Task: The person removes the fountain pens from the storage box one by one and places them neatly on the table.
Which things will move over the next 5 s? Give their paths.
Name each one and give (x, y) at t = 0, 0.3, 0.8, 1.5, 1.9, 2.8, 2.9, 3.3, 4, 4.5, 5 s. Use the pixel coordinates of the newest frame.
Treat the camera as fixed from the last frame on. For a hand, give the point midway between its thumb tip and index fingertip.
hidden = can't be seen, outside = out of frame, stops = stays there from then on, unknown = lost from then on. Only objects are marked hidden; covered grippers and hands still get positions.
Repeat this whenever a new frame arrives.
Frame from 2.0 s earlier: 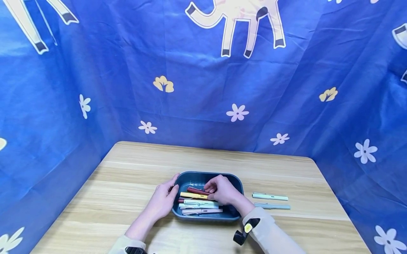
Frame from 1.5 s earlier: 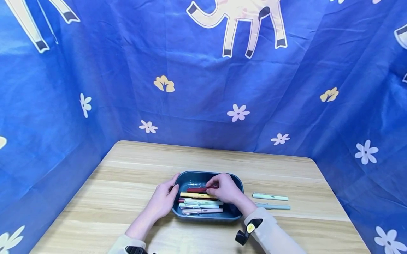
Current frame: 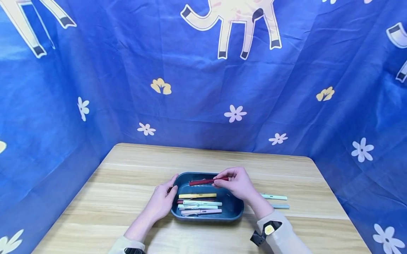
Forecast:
dark red fountain pen: (209, 181) (213, 182) (222, 187) (236, 190) (245, 191) (266, 199) (269, 200) (277, 207) (276, 215) stops
right hand: (204, 180) (209, 182) (217, 186) (233, 190) (243, 192) (265, 200) (269, 201) (275, 209) (273, 216) (270, 217) (270, 218)

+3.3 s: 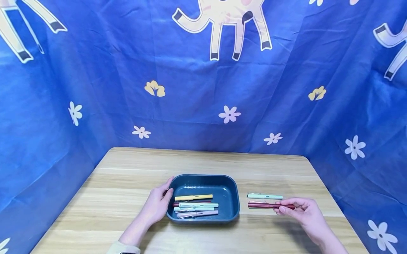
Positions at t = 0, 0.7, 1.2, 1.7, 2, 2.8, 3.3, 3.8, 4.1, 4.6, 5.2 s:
dark red fountain pen: (271, 206) (272, 215) (270, 215) (270, 216) (270, 217) (268, 216) (264, 216) stops
right hand: (271, 208) (269, 216) (266, 217) (266, 218) (266, 218) (265, 219) (268, 216) (266, 209) (262, 207) (255, 202) (240, 199)

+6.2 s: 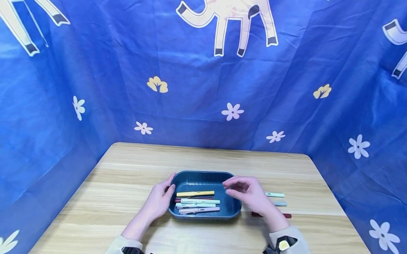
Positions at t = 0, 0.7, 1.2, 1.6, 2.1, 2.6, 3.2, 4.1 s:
yellow fountain pen: (195, 193) (195, 193) (195, 193) (195, 193) (195, 193) (195, 194) (195, 192) (202, 184)
right hand: (215, 190) (202, 187) (196, 185) (191, 185) (191, 192) (193, 196) (194, 191) (201, 183)

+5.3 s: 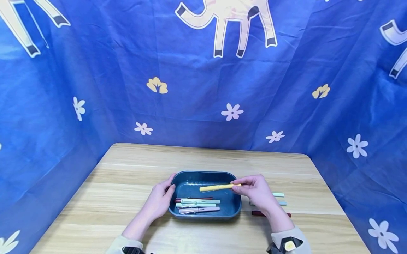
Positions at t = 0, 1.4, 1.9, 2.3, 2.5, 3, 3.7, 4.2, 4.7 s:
yellow fountain pen: (220, 187) (251, 201) (263, 208) (270, 213) (273, 217) (275, 219) (278, 222) stops
right hand: (222, 186) (253, 203) (265, 211) (272, 216) (274, 220) (276, 223) stops

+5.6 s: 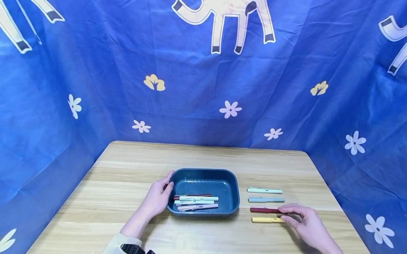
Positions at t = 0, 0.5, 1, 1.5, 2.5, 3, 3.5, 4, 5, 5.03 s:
pale green fountain pen: (199, 198) (199, 198) (199, 198) (199, 198) (199, 198) (198, 199) (199, 199) (198, 195) (198, 189) (198, 188)
right hand: (270, 216) (255, 199) (235, 193) (217, 190) (201, 195) (198, 200) (198, 197) (197, 195) (196, 188) (196, 187)

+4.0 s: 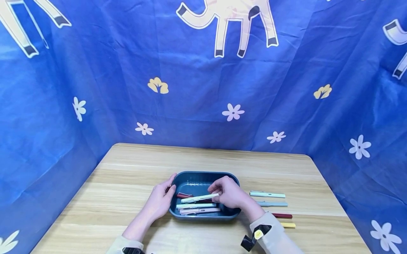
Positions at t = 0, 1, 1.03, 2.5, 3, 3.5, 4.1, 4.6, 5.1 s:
pale green fountain pen: (200, 198) (200, 191) (201, 190) (244, 194) (258, 202) (271, 219) (275, 234) stops
right hand: (199, 197) (198, 190) (199, 189) (249, 194) (264, 204) (277, 221) (281, 234) stops

